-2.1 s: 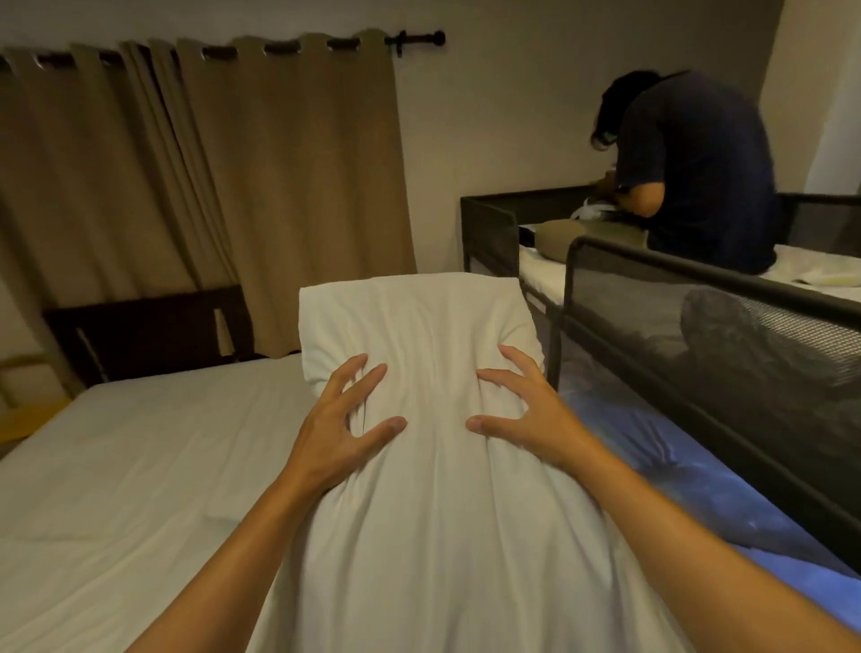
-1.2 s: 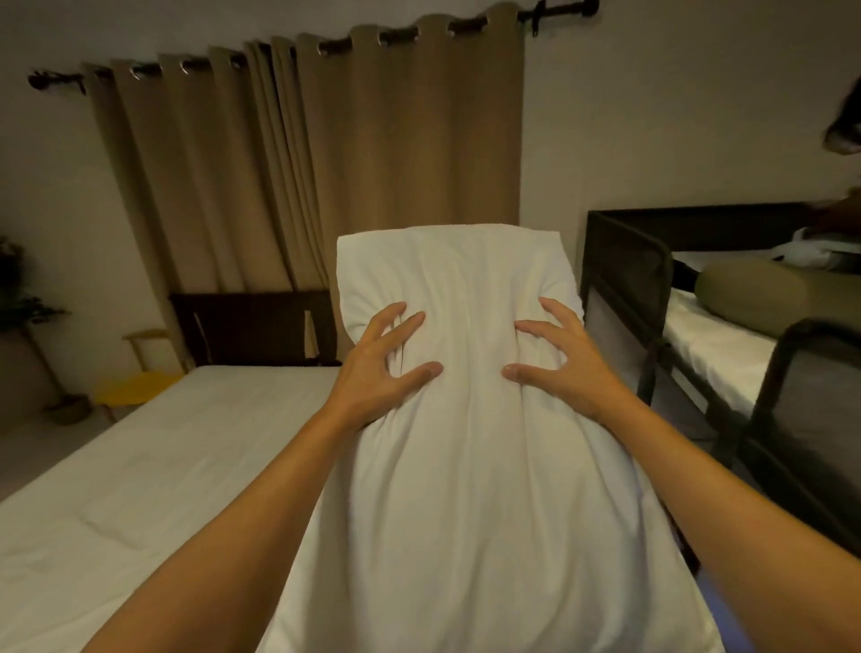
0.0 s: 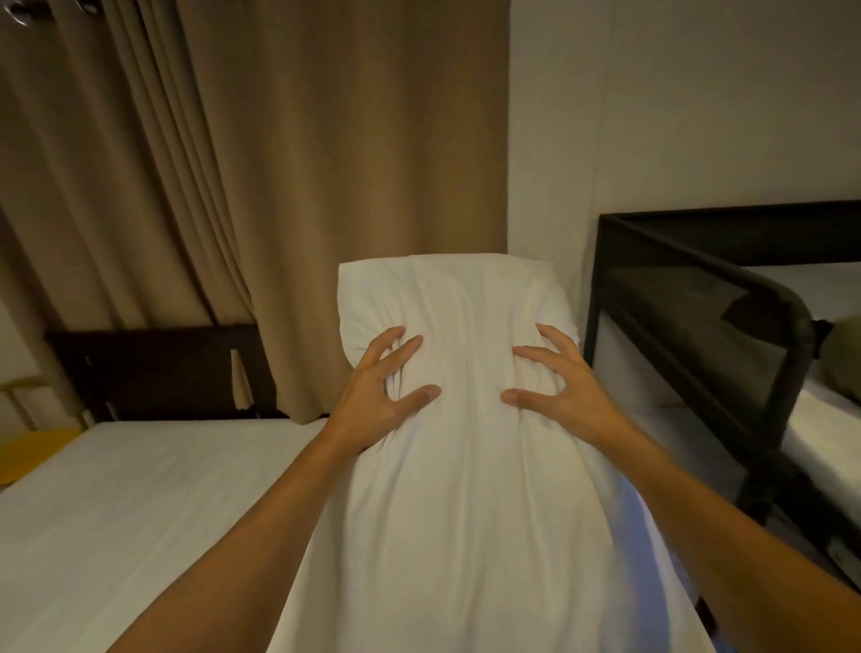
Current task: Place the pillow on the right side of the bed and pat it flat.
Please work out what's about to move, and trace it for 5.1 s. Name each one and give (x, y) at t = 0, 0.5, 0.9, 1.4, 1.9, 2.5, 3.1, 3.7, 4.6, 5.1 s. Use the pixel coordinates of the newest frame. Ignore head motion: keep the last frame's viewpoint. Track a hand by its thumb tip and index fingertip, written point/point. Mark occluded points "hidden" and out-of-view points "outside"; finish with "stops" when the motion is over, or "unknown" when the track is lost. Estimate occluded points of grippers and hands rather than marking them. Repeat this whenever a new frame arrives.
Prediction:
white pillow: (478, 471) (485, 399) (462, 371) (399, 345) (369, 338) (346, 341) (322, 344) (286, 346) (190, 341) (162, 386)
left hand: (435, 386)/(420, 337) (453, 336)/(435, 303) (433, 320)/(418, 293) (368, 310)/(349, 285) (337, 306)/(311, 291) (312, 316)/(282, 308) (288, 325)/(261, 318) (252, 330)/(222, 327) (154, 325)/(123, 324) (133, 377)/(104, 381)
right hand: (508, 396)/(512, 349) (506, 339)/(503, 311) (477, 321)/(476, 297) (407, 305)/(402, 283) (369, 302)/(357, 287) (336, 309)/(321, 298) (308, 315)/(290, 308) (271, 317)/(252, 313) (175, 318)/(158, 312) (153, 366)/(137, 364)

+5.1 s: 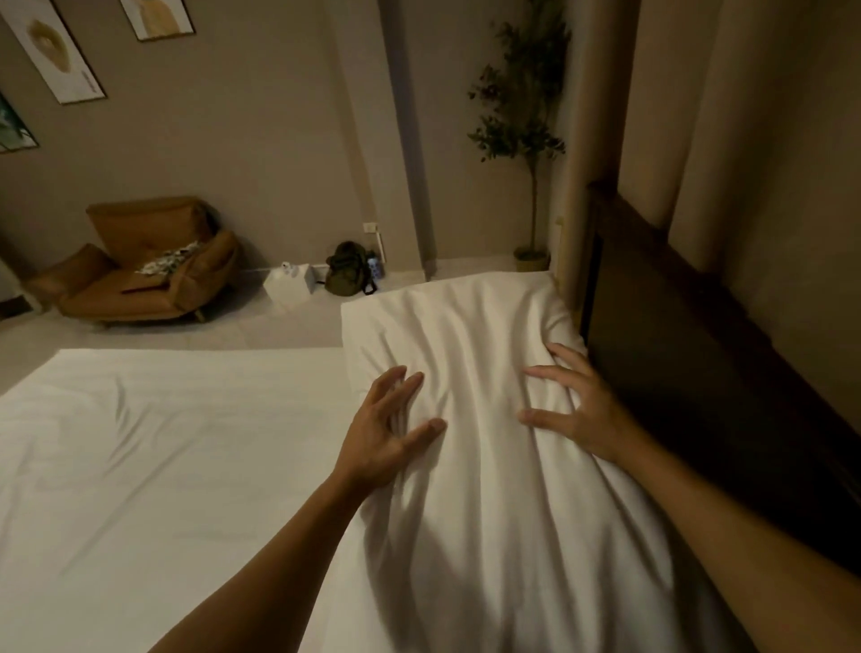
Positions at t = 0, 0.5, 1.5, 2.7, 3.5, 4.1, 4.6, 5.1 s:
white pillow: (495, 478) (517, 468) (529, 453) (530, 459) (517, 475) stops
left hand: (441, 420)/(421, 372) (474, 426)/(457, 390) (486, 407)/(472, 380) (466, 407)/(453, 399) (454, 457)/(434, 435) (447, 447)/(431, 426) (469, 424)/(459, 408) (469, 470)/(452, 441)
right hand: (520, 419)/(521, 374) (537, 427)/(539, 395) (540, 409)/(545, 386) (565, 403)/(579, 392) (589, 449)/(610, 435) (576, 430)/(599, 413) (556, 414)/(567, 398) (557, 460)/(573, 438)

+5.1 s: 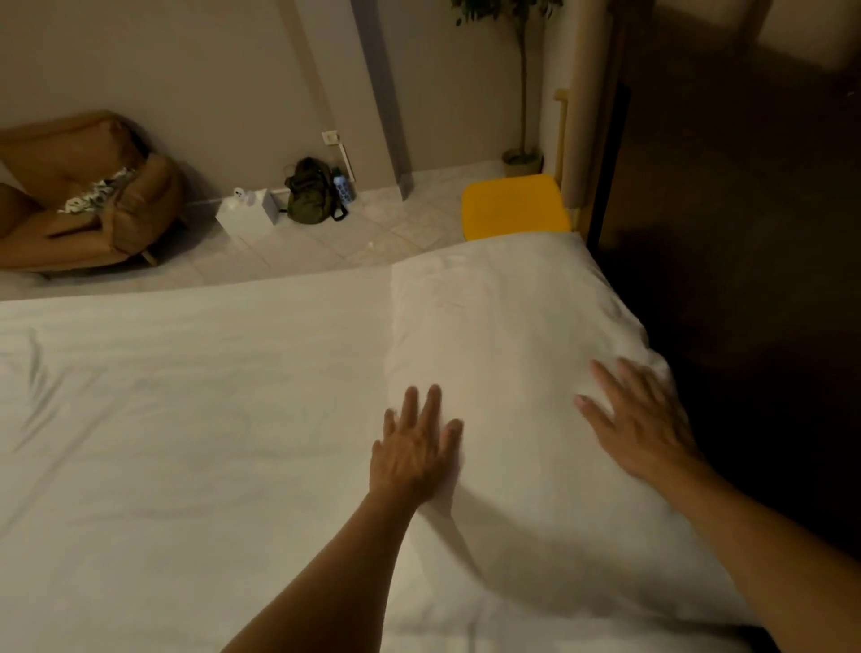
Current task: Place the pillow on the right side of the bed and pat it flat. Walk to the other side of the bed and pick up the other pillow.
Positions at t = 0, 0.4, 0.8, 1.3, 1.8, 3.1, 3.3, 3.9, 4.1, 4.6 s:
left hand: (457, 421)/(434, 383) (286, 473)/(272, 409) unknown
right hand: (579, 400)/(596, 367) (551, 412)/(586, 373) unknown

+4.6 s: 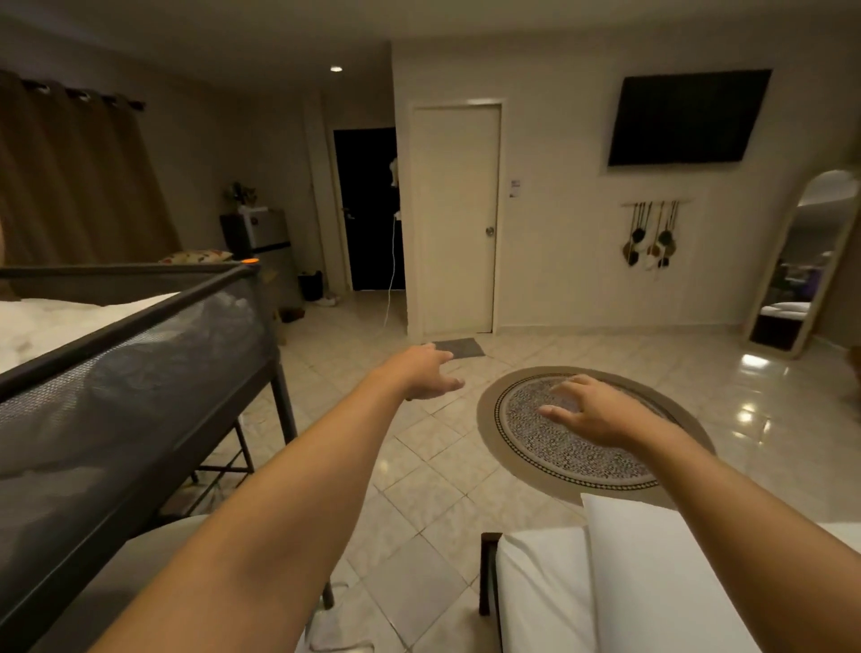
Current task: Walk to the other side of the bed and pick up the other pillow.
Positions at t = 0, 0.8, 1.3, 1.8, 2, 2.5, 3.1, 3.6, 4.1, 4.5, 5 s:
left hand: (464, 379)/(450, 348) (396, 326)/(395, 310) (386, 319)/(383, 309) (398, 310)/(397, 301) (410, 304)/(408, 295) (453, 298)/(451, 292) (485, 289)/(484, 282) (512, 277)/(515, 273) (564, 267)/(574, 261) (623, 272)/(640, 266) (669, 297)/(697, 298)
right hand: (537, 408)/(547, 387) (437, 342)/(454, 330) (419, 309)/(438, 301) (426, 299)/(443, 294) (438, 295)/(454, 290) (488, 289)/(502, 285) (512, 285)/(525, 283) (535, 278)/(550, 278) (583, 272)/(602, 273) (637, 285)/(662, 291) (667, 313)/(692, 327)

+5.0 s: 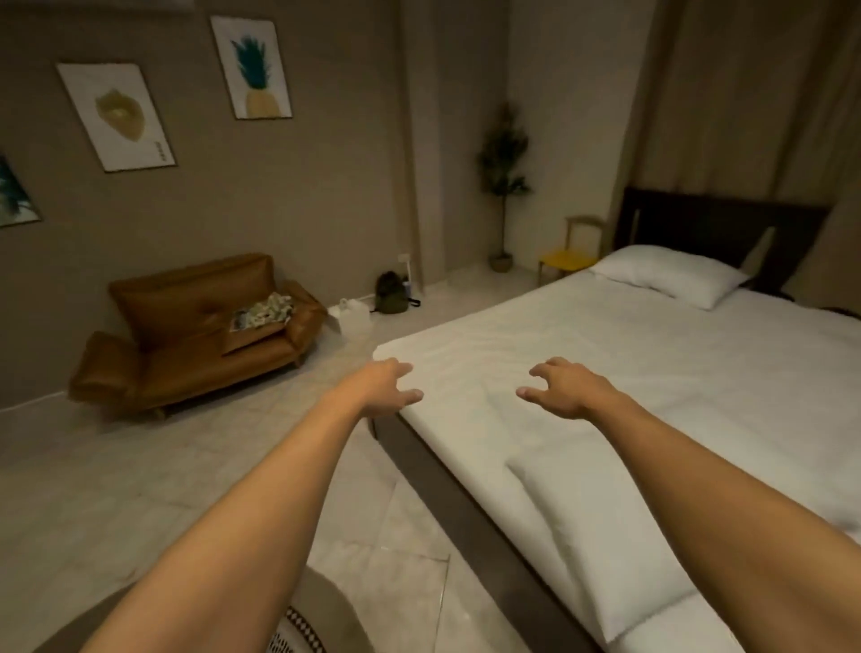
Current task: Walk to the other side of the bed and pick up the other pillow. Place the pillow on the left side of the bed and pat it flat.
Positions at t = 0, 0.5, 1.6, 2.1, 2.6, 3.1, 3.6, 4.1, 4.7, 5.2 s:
white pillow: (646, 512) (646, 512) (646, 512) (646, 512) (674, 446) (690, 419) (792, 326) outside outside outside
left hand: (423, 392)/(409, 363) (562, 405)/(556, 379) (634, 421)/(627, 410) (636, 430)/(626, 421) (655, 419)/(649, 401) (692, 419)/(703, 397) (794, 349)/(811, 323) outside outside outside
right hand: (516, 388)/(531, 368) (666, 436)/(692, 433) (698, 480)/(727, 493) (701, 491)/(741, 500) (704, 486)/(747, 497) (719, 448)/(759, 453) (842, 390)/outside outside outside outside

